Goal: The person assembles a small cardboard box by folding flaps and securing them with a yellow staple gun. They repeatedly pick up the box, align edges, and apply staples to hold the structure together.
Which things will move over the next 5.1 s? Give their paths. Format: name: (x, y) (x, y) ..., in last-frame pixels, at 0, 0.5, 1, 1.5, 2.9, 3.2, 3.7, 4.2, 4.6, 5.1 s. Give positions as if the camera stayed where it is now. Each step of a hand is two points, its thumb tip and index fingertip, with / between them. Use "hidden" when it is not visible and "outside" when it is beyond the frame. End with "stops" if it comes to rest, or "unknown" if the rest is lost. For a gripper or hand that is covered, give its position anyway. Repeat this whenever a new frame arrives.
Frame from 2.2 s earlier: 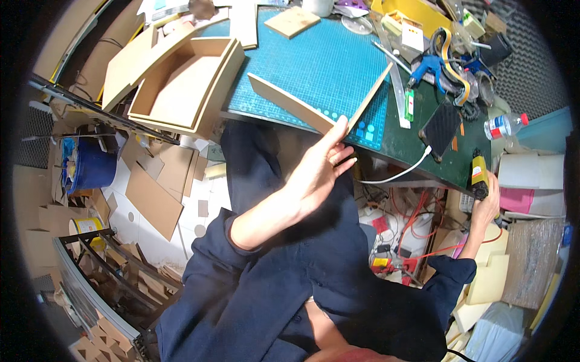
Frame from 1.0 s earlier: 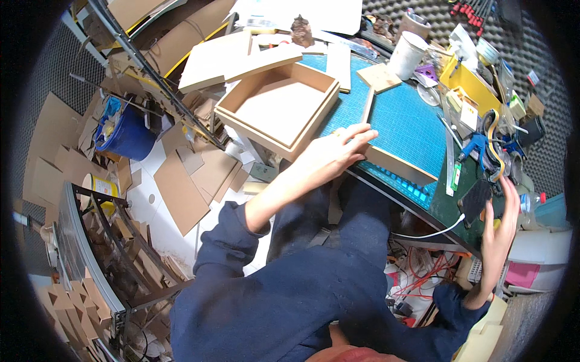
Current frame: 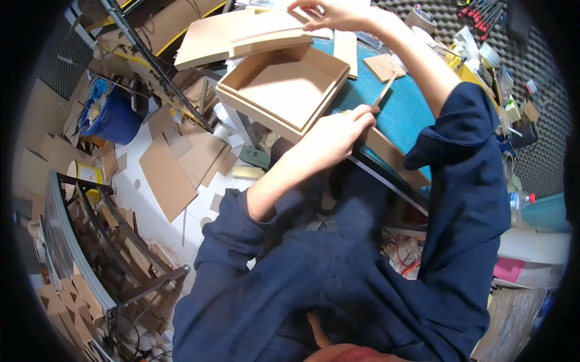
L-shaped cardboard frame: (373, 138) (371, 132) (374, 136) (374, 131) (379, 112) (379, 110) (379, 112) (380, 117) (375, 124) (380, 128)
rectangular cardboard panel: (267, 25) (482, 161) (443, 184) (439, 178) (335, 72) stops
rectangular cardboard panel: (345, 50) (345, 50) (345, 50) (345, 50) (345, 50) (345, 50) (355, 60) (466, 113) (446, 189) (447, 180)
left hand: (356, 132)/(370, 124) (352, 120)/(365, 116) (370, 130)/(376, 110) (370, 127)/(371, 115) (394, 161)/(405, 148) (392, 157)/(402, 144) (386, 160)/(397, 146) (404, 178)/(417, 161) (404, 194)/(420, 178) (406, 193)/(419, 183)
right hand: (298, 28)/(288, 4) (474, 180)/(484, 158) (452, 191)/(440, 188) (445, 186)/(436, 181) (366, 64)/(365, 48) (341, 49)/(350, 46) (334, 46)/(343, 43) (465, 66)/(470, 44) (441, 176)/(443, 178) (439, 156)/(436, 159)

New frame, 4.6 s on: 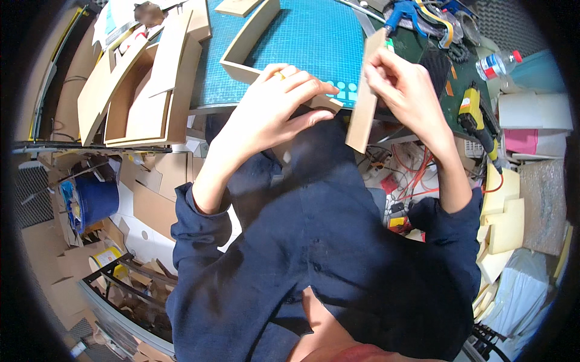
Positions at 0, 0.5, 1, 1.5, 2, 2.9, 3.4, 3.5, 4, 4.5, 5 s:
L-shaped cardboard frame: (236, 70) (238, 71) (239, 71) (237, 75) (231, 74) (230, 73) (228, 75) (228, 74) (230, 71) (229, 71) (225, 75)
rectangular cardboard panel: (366, 91) (362, 76) (362, 79) (361, 73) (355, 72) (355, 71) (355, 70) (355, 69) (350, 70) stops
left hand: (327, 120)/(335, 91) (329, 117)/(336, 98) (326, 114)/(339, 110) (324, 116)/(338, 109) (317, 111)/(332, 104) (321, 110)/(335, 103) (325, 112)/(336, 105) (325, 112)/(335, 105) (325, 112)/(337, 103) (321, 109)/(335, 104) (321, 112)/(333, 109)
right hand: (367, 73)/(374, 74) (354, 50)/(357, 55) (359, 48)/(357, 46) (329, 126)/(342, 113) (322, 122)/(329, 119) (319, 122)/(329, 121) (320, 121)/(331, 119) (320, 121)/(331, 118) (324, 123)/(333, 113) (323, 123)/(331, 116) (449, 126)/(451, 114)

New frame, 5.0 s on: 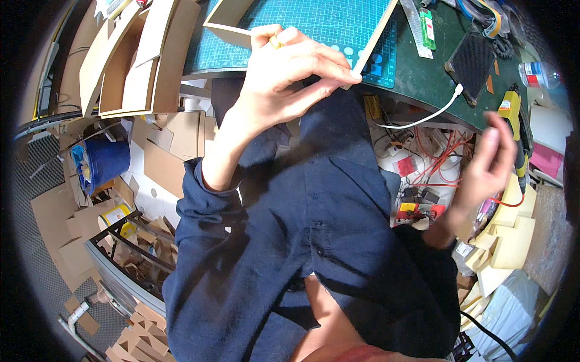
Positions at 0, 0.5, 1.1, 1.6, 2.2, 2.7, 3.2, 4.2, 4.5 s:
yellow and black staple gun: (511, 112) (510, 119) (504, 184) (413, 132) stops
L-shaped cardboard frame: (220, 33) (225, 28) stops
right hand: (487, 131)/(492, 119) (510, 143)/(523, 118) (482, 202)/(494, 178) (386, 144)/(400, 117) (379, 140)/(390, 118) stops

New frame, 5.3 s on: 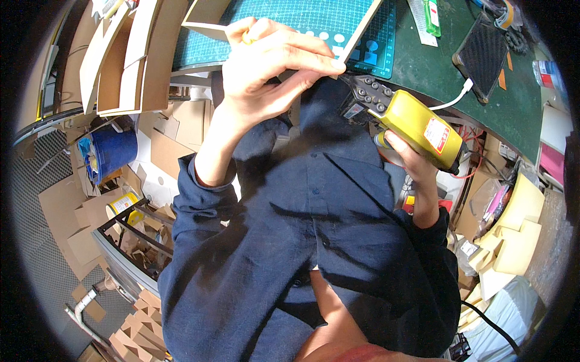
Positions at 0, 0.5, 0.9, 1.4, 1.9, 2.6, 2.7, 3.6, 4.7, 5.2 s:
yellow and black staple gun: (411, 122) (414, 123) (415, 123) (415, 122) (527, 229) (524, 123) stops
L-shaped cardboard frame: (199, 30) (200, 30) (200, 29) (199, 30) (206, 4) outside outside outside stops
rectangular cardboard panel: (141, 30) (141, 30) (141, 30) (141, 30) (141, 30) (141, 30) (141, 30) (132, 31) (238, 52) (240, 48)
rectangular cardboard panel: (360, 29) (361, 27) (362, 27) (360, 27) (370, 13) (443, 11) (423, 31) (348, 12) (360, 13) (357, 12)
left hand: (323, 72)/(337, 70) (327, 71)/(337, 68) (328, 72)/(337, 67) (326, 70)/(337, 66) (287, 79)/(280, 9) unknown
right hand: (377, 138)/(381, 113) (378, 135)/(390, 106) (377, 137)/(388, 109) (378, 137)/(392, 104) (500, 226)/(518, 210) (520, 128)/(530, 109) (522, 141)/(534, 120) (445, 99)/(443, 61) (322, 90)/(347, 64) (319, 82)/(333, 73)

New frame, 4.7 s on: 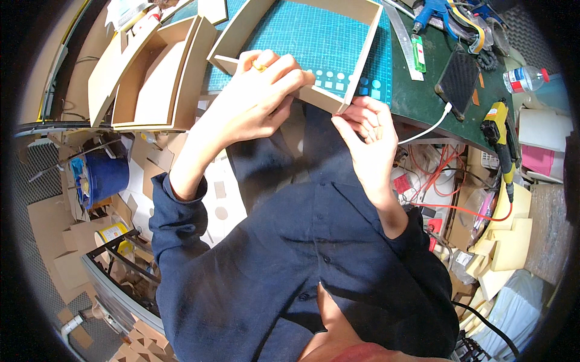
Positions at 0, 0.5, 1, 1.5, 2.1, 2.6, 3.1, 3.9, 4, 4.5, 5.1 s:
yellow and black staple gun: (498, 130) (498, 130) (498, 130) (498, 130) (498, 130) (498, 130) (498, 130) (498, 125) (497, 126) (472, 188) (391, 141)
rectangular cardboard panel: (281, 83) (276, 80) (272, 74) stops
rectangular cardboard panel: (364, 56) (362, 55) (358, 57) (356, 56) (357, 55) (356, 56) (354, 57) (354, 57) (355, 57) (350, 61) (348, 63)
left hand: (288, 97)/(306, 79) (316, 108)/(328, 78) (322, 104)/(333, 97) (322, 103)/(334, 98) (322, 99)/(333, 95) (325, 100)/(338, 95) (323, 98)/(334, 94) (319, 98)/(331, 93) (322, 98)/(334, 93) (322, 99)/(333, 96) (320, 104)/(332, 99)
right hand: (334, 121)/(354, 99) (331, 114)/(343, 106) (326, 113)/(333, 108) (326, 112)/(334, 107) (324, 111)/(334, 106) (324, 112)/(333, 107) (326, 113)/(334, 105) (499, 148)/(510, 120) (498, 147)/(510, 123) (461, 195)/(476, 177) (364, 151)/(372, 132)

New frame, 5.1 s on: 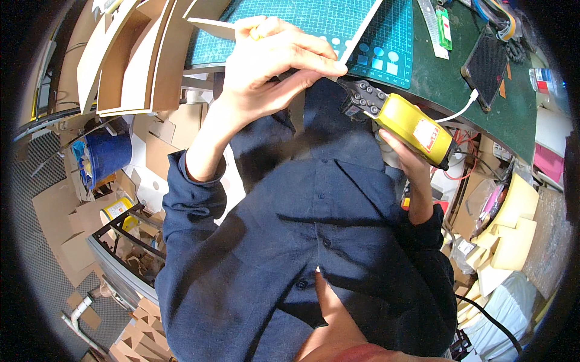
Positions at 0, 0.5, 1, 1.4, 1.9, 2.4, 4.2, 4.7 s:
yellow and black staple gun: (405, 122) (405, 121) (405, 122) (407, 123) (408, 123) (412, 123) (527, 139) (522, 129)
rectangular cardboard panel: (263, 41) (264, 41) (264, 42) (264, 42) (264, 42) (264, 41) (279, 39) (284, 44)
rectangular cardboard panel: (361, 30) (360, 31) (360, 33) (360, 32) (359, 35) (358, 34) (377, 17) (386, 16)
left hand: (325, 76)/(339, 72) (326, 75)/(341, 71) (321, 69)/(334, 66) (318, 66)/(332, 66) (319, 67)/(333, 66) (319, 66)/(333, 65) (203, 25)/(208, 13) (205, 31)/(213, 19)
right hand: (374, 131)/(385, 110) (373, 131)/(384, 112) (372, 130)/(382, 110) (372, 130)/(383, 110) (372, 131)/(387, 109) (371, 131)/(386, 109) (527, 150)/(533, 133) (517, 148)/(531, 117)

